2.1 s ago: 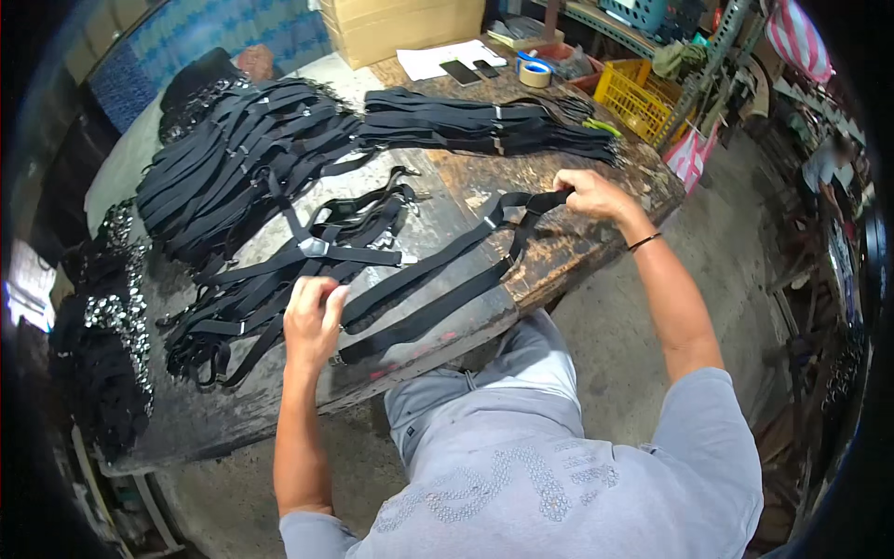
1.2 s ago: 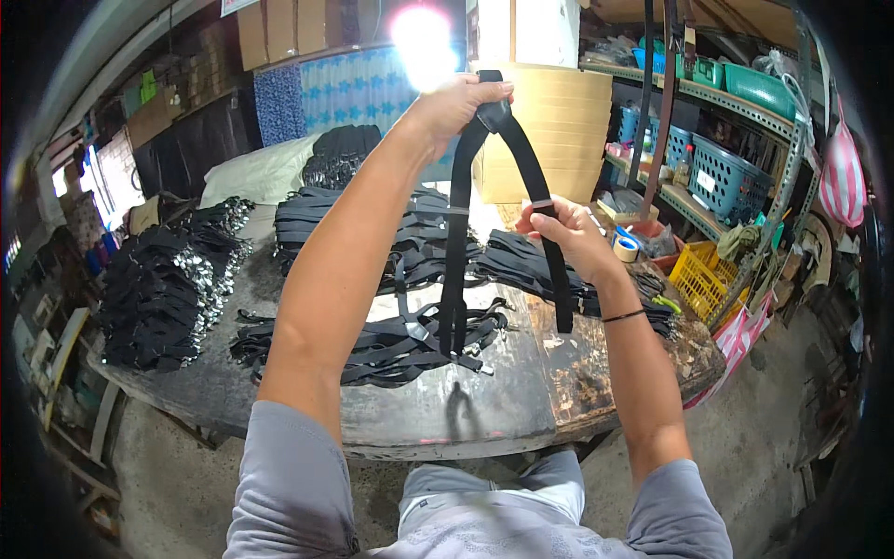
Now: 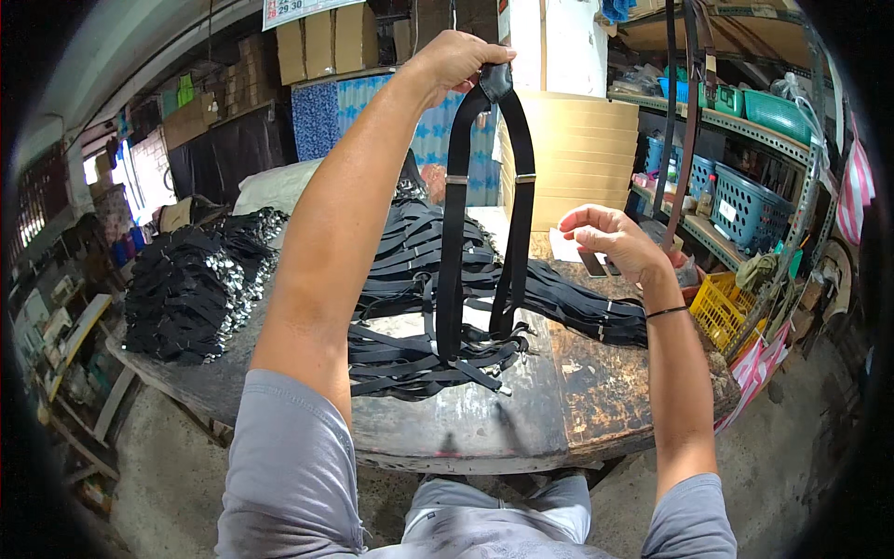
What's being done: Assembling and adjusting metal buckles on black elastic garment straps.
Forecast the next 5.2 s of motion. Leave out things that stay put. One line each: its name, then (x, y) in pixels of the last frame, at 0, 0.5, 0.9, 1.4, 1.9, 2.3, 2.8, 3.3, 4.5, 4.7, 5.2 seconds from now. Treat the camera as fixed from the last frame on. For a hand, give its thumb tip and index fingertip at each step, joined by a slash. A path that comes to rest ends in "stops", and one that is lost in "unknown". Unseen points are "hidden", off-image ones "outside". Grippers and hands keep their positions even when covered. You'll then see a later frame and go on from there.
black elastic suspenders: (522, 207) (529, 208) (523, 210) (515, 224) (507, 226) (524, 257) (605, 302) (599, 328) (515, 433) stops
left hand: (516, 55)/(505, 71) (506, 59)/(497, 75) (504, 57)/(501, 78) (491, 78)/(498, 91) (462, 54)/(478, 74) (523, 87)/(535, 110) (582, 138)/(597, 158) (580, 184)/(624, 217) (403, 420)/(398, 396) (459, 427)/(462, 394) (526, 444)/(530, 425)
right hand: (573, 236)/(566, 228) (580, 232)/(571, 228) (586, 231)/(579, 226) (593, 198)/(587, 198) (598, 182)/(593, 181) (575, 147)/(565, 94) (559, 153)/(543, 121) (594, 155)/(598, 180) (616, 414)/(632, 409) (616, 416)/(632, 408) (538, 431)/(537, 427)

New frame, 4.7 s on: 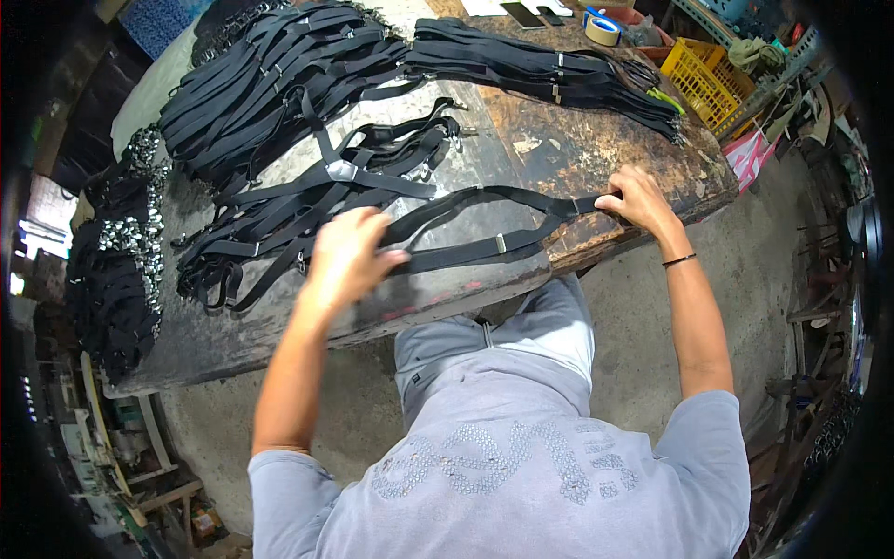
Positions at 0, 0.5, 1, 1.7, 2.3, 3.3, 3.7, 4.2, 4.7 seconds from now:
left hand: (402, 266)/(390, 221) (494, 260)/(492, 235) (488, 260)/(491, 237) (491, 260)/(485, 233) (497, 256)/(493, 230) stops
right hand: (599, 203)/(618, 193) (505, 241)/(502, 233) (501, 245)/(506, 238) (511, 233)/(518, 231) (511, 233)/(517, 230) (510, 233)/(518, 234) stops

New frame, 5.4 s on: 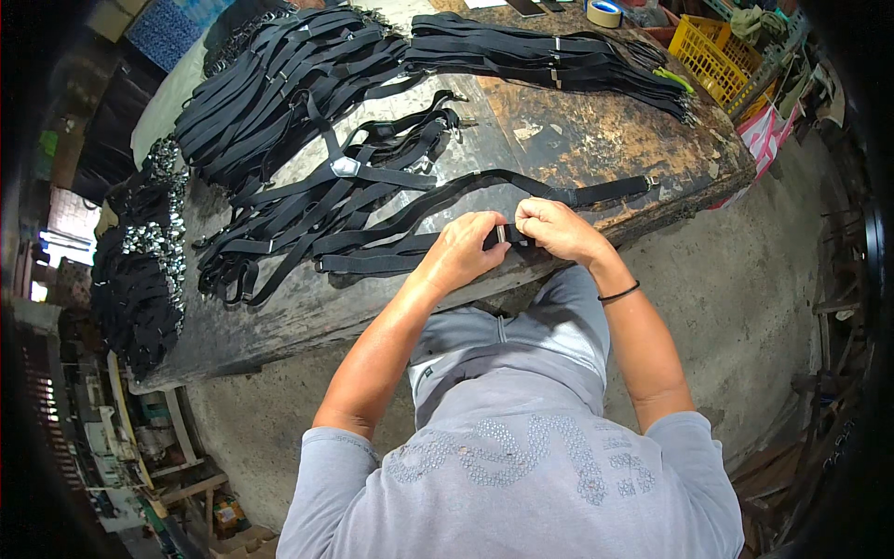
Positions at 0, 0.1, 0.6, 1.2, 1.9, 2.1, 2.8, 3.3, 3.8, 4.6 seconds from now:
black elastic suspenders: (493, 236) (493, 236) (493, 234) (495, 234) (501, 228) (499, 228) (497, 227) (502, 230) (500, 230) (511, 229)
left hand: (503, 248)/(502, 220) (501, 249)/(502, 222) (504, 245)/(497, 213) (502, 247)/(498, 222) (503, 239)/(501, 216) (502, 239)/(499, 215) (495, 233)/(496, 221) (504, 231)/(498, 224) stops
right hand: (522, 224)/(527, 229) (522, 225)/(527, 228) (520, 224)/(522, 225) (521, 223)/(522, 225) (513, 229)/(525, 228) (514, 230)/(523, 226) (513, 227)/(523, 225) (515, 227)/(517, 225) (509, 228)/(516, 227) (607, 196)/(608, 175)

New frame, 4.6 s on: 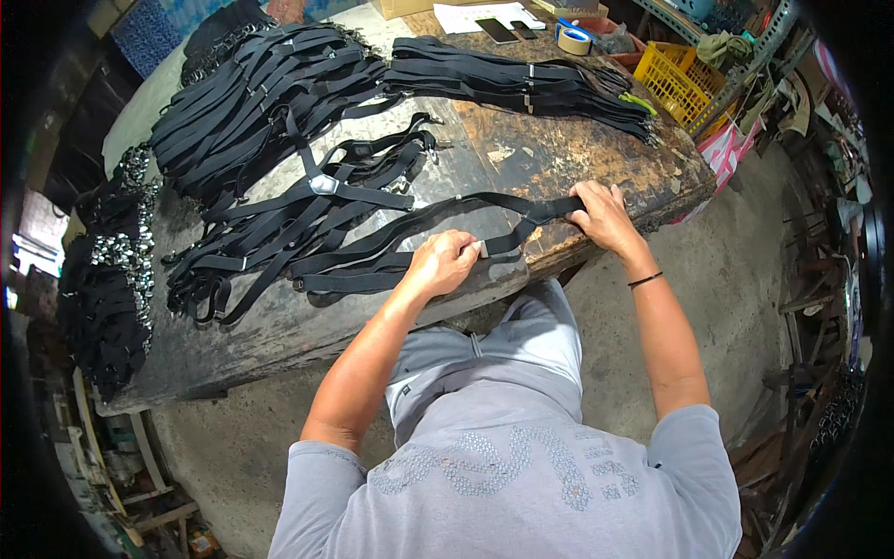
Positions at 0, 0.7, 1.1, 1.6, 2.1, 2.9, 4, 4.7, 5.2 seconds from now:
black elastic suspenders: (483, 247) (502, 64) outside (635, 18) (436, 21) (697, 181) (514, 52) (516, 73) hidden
left hand: (479, 249)/(470, 246) outside unknown

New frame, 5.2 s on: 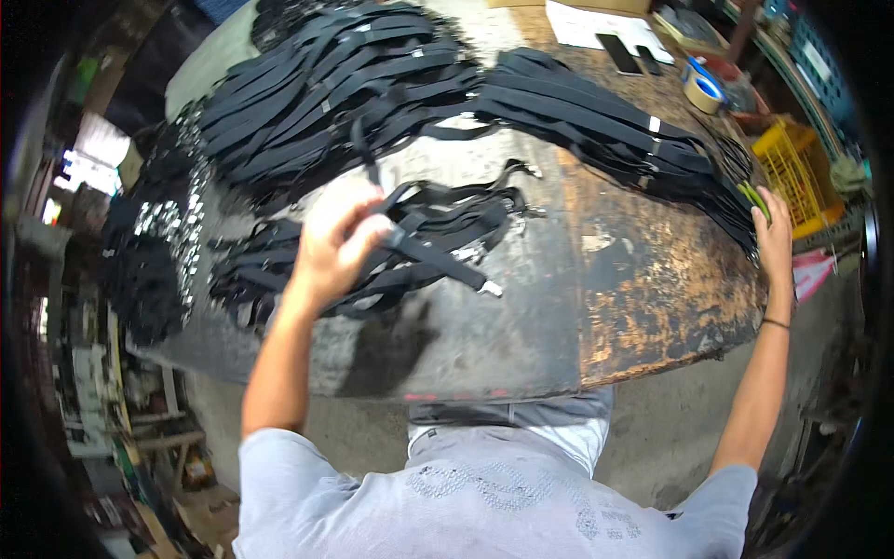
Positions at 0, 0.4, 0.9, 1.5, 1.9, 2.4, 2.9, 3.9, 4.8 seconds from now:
black elastic suspenders: (384, 233) (384, 233) (356, 260) (328, 297) (411, 280) (441, 304) (452, 342) (496, 355) (458, 360)
left hand: (384, 224)/(379, 197) (379, 332)/(376, 336) (402, 342)/(355, 317) (315, 291)/(308, 260) (173, 302)/(166, 274) (230, 325)/(216, 308) (200, 347)/(183, 338) (342, 356)/(329, 333) (422, 378)/(415, 364)
right hand: (758, 208)/(759, 187) (460, 243)/(463, 228) (422, 301)/(419, 293) (603, 421)/(613, 428) (681, 331)/(683, 345) (710, 260)/(719, 273) (770, 251)/(775, 266) (635, 259)/(656, 219) (438, 364)/(440, 351)

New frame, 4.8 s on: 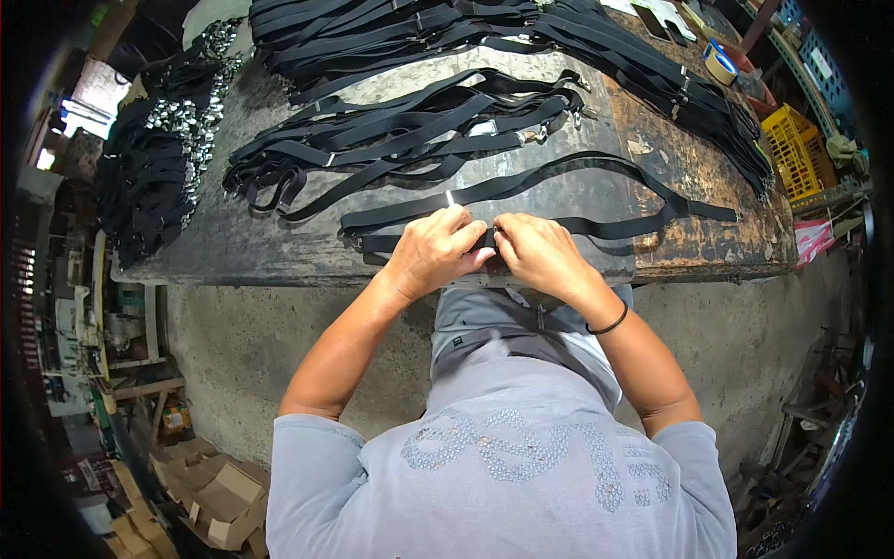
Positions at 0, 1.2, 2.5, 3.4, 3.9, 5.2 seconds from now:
black elastic suspenders: (524, 232) (544, 234) (593, 212) stops
left hand: (483, 252)/(483, 228) (463, 250)/(459, 223) (594, 232)/(604, 199) (595, 228)/(597, 207) (593, 229)/(599, 207) (605, 232)/(601, 209)
right hand: (501, 237)/(501, 227) (522, 248)/(521, 224) (607, 231)/(611, 201) (607, 231)/(608, 204) (609, 227)/(606, 207) (616, 222)/(618, 217)

